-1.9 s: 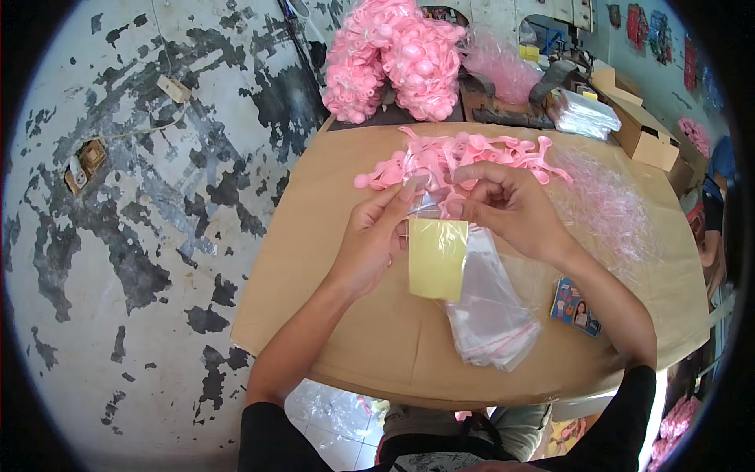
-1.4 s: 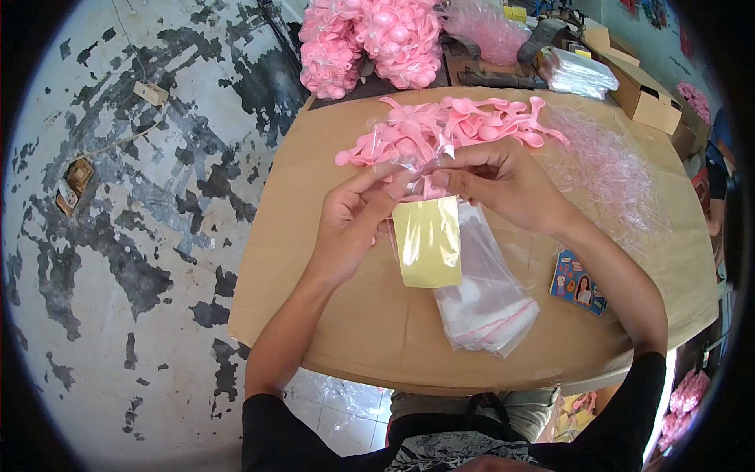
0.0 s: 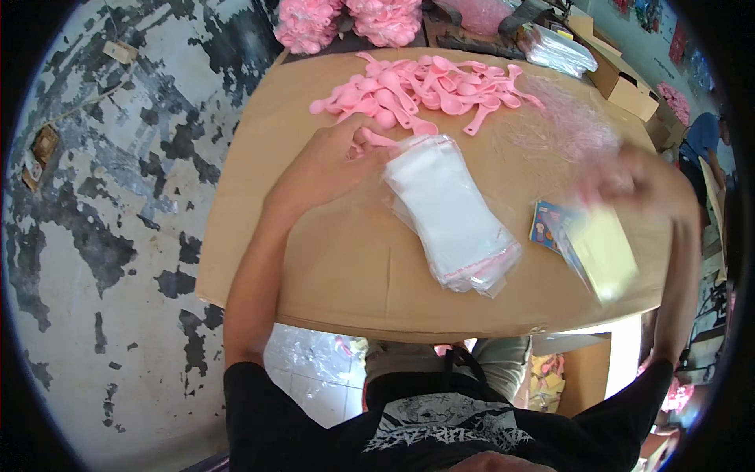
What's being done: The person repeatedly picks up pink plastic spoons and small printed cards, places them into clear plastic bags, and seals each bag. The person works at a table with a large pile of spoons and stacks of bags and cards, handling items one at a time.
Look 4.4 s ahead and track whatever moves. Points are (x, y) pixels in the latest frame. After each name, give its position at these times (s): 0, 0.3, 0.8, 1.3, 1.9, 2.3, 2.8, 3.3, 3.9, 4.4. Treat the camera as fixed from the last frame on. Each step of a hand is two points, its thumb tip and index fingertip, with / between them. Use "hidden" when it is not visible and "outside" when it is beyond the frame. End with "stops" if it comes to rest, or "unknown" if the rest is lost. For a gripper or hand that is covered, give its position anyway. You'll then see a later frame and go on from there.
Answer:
clear plastic bag: hidden (438, 209) (413, 157) (398, 153) (370, 146) (368, 138) (376, 141) (377, 146) (354, 114) (347, 104)
blue printed card with yellow back: (557, 229) (557, 229) (557, 229) (557, 229) (508, 172) (453, 183) (398, 146) (345, 144) (310, 120) (299, 115)
left hand: (390, 159)/(376, 136) (389, 181)/(382, 155) (374, 136)/(376, 135) (417, 148)/(428, 142) (395, 130)/(410, 130) (407, 132)/(413, 124) (409, 138)/(418, 124) (413, 168)/(396, 111) (363, 119)/(346, 83) (339, 101)/(327, 78)
right hand: (591, 216)/(575, 201) (548, 220)/(544, 200) (451, 185)/(445, 168) (533, 211)/(530, 189) (522, 172)/(511, 171) (471, 184)/(466, 184) (437, 165)/(424, 159) (452, 126)/(437, 153) (459, 107)/(457, 99) (496, 57)/(498, 64)

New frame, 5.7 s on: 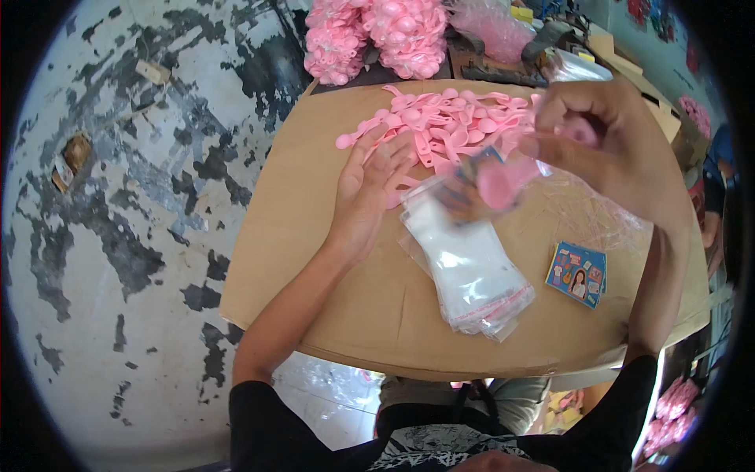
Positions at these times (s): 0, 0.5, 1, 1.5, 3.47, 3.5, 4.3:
clear plastic bag: (501, 175) (471, 163) (469, 228) (438, 238) (437, 194) (438, 196) (497, 171)
blue printed card with yellow back: (478, 189) (465, 191) (462, 247) (435, 263) (438, 206) (438, 208) (496, 182)
pink plastic spoon: (519, 171) (475, 152) (482, 205) (458, 221) (447, 155) (447, 155) hidden
left hand: (378, 146)/(391, 122) (484, 212)/(482, 174) (472, 205)/(492, 191) (452, 180)/(451, 144) (410, 153)/(429, 139) (407, 154)/(429, 141) (417, 149)/(410, 125)
right hand: (546, 119)/(562, 125) (506, 79)/(505, 85) (489, 155)/(483, 146) (461, 156)/(455, 133) (472, 153)/(443, 139) (475, 155)/(444, 142) (516, 139)/(501, 123)

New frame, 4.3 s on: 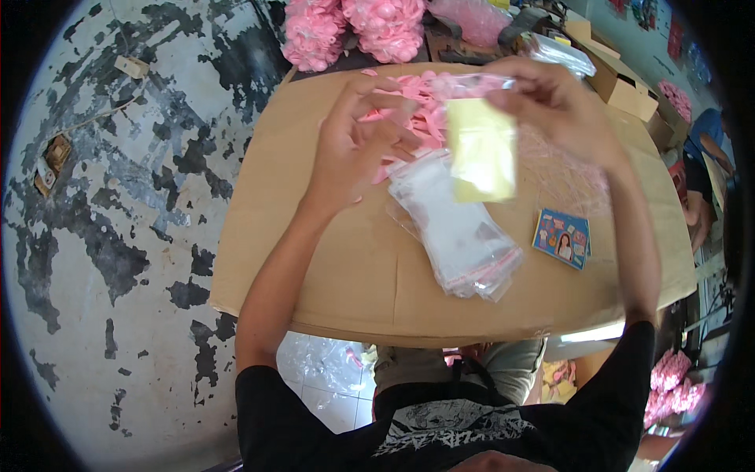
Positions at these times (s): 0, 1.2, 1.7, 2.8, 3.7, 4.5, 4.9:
clear plastic bag: (454, 224) (512, 189) (490, 158) (440, 159) (453, 201) (322, 108) (339, 117)
blue printed card with yellow back: (562, 238) (562, 238) (562, 238) (513, 171) (434, 193) (292, 108) (303, 118)
left hand: (405, 120)/(397, 99) (434, 238)/(441, 231) (470, 154)/(488, 154) (469, 163)/(472, 148) (478, 208)/(474, 166) (333, 93)/(325, 76) (337, 96)/(339, 76)
right hand: (499, 109)/(483, 95) (516, 168)/(518, 184) (553, 232)/(555, 214) (520, 187)/(508, 178) (480, 183)/(472, 175) (429, 94)/(432, 94) (460, 110)/(445, 115)

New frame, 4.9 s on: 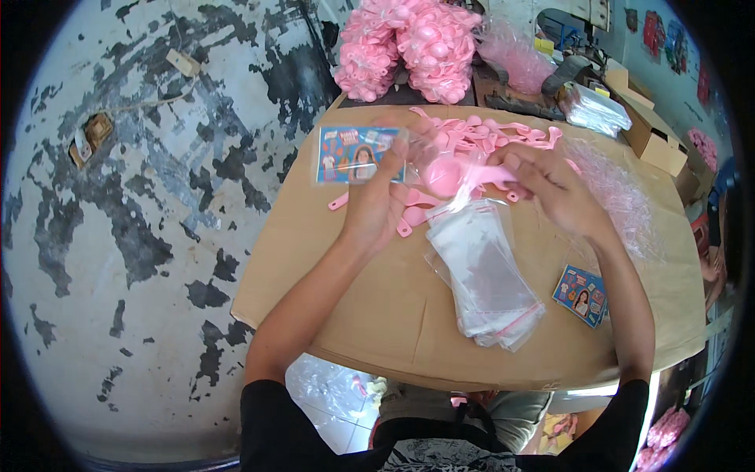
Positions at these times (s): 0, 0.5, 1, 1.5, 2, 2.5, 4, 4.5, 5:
clear plastic bag: (395, 159) (416, 168) (441, 155) (648, 164) (682, 157) (682, 156) (669, 156) (655, 181) (552, 190)
blue printed card with yellow back: (361, 155) (373, 169) (405, 157) (647, 182) (679, 171) (679, 170) (668, 169) (654, 201) (558, 214)
pink plastic spoon: (470, 176) (476, 158) (470, 151) (640, 159) (674, 149) (673, 149) (661, 147) (648, 178) (547, 189)
left hand: (396, 139)/(398, 117) (404, 149)/(408, 129) (434, 187)/(441, 154) (458, 425)/(464, 409) (460, 432)/(458, 424) (466, 440)/(470, 433) (466, 427)/(481, 416) (409, 445)/(445, 433) (551, 234)/(534, 187)
right hand: (508, 166)/(493, 169) (502, 156)/(495, 162) (532, 151)/(519, 136) (678, 116)/(672, 113) unknown

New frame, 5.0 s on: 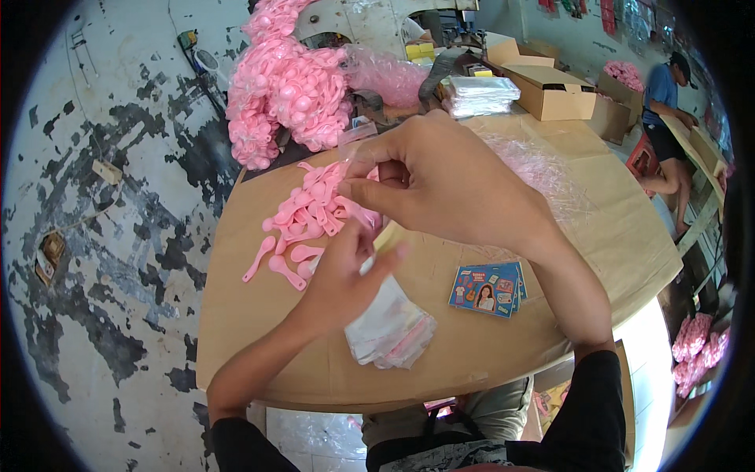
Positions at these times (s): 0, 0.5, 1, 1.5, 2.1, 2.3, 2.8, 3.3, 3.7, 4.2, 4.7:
clear plastic bag: (375, 218) (401, 216) (381, 225) (378, 225) (345, 204) (345, 197) (346, 194) (356, 178) (354, 196) stops
blue printed card with yellow back: (387, 240) (405, 248) (382, 252) (377, 255) (348, 234) (349, 227) (350, 225) (361, 206) (357, 208) (359, 204) (355, 209)
pink plastic spoon: (369, 219) (395, 208) (379, 214) (379, 226) (343, 195) (343, 188) (343, 183) (347, 161) stops
left hand: (402, 255)/(381, 214) (384, 190)/(411, 177) (341, 169)/(362, 157) (348, 185)/(370, 163) (306, 154)/(329, 129) (301, 146)/(323, 121) (296, 143)/(317, 114) (319, 144)/(339, 130) (317, 142)/(340, 124) (316, 162)/(336, 142) (336, 185)/(313, 175)
right hand: (358, 178)/(363, 174) (396, 140)/(394, 138) (364, 160)/(356, 144) (376, 133)/(376, 130) (473, 116)/(467, 109) (455, 136)/(448, 139) (408, 143)/(411, 147) (357, 151)/(353, 145) (361, 146)/(345, 135) (396, 128)/(366, 133) (400, 125)/(381, 136)

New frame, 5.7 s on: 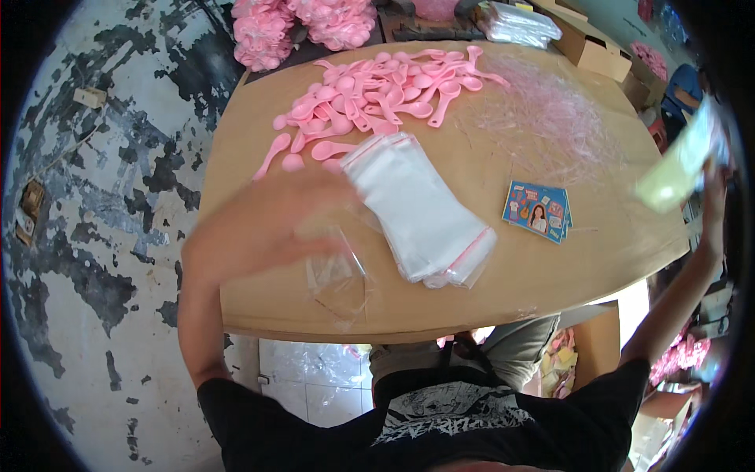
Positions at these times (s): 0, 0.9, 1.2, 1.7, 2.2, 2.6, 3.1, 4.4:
clear plastic bag: (336, 274) (318, 284) (308, 289) (279, 292) (291, 283) (293, 282) (285, 284) (344, 106)
left hand: (339, 238)/(354, 193) (296, 277)/(292, 267) (291, 280)/(288, 270) (265, 299)/(265, 292) (271, 290)/(267, 281) (277, 286)/(271, 280) (267, 289)/(267, 282) (360, 105)/(375, 87)

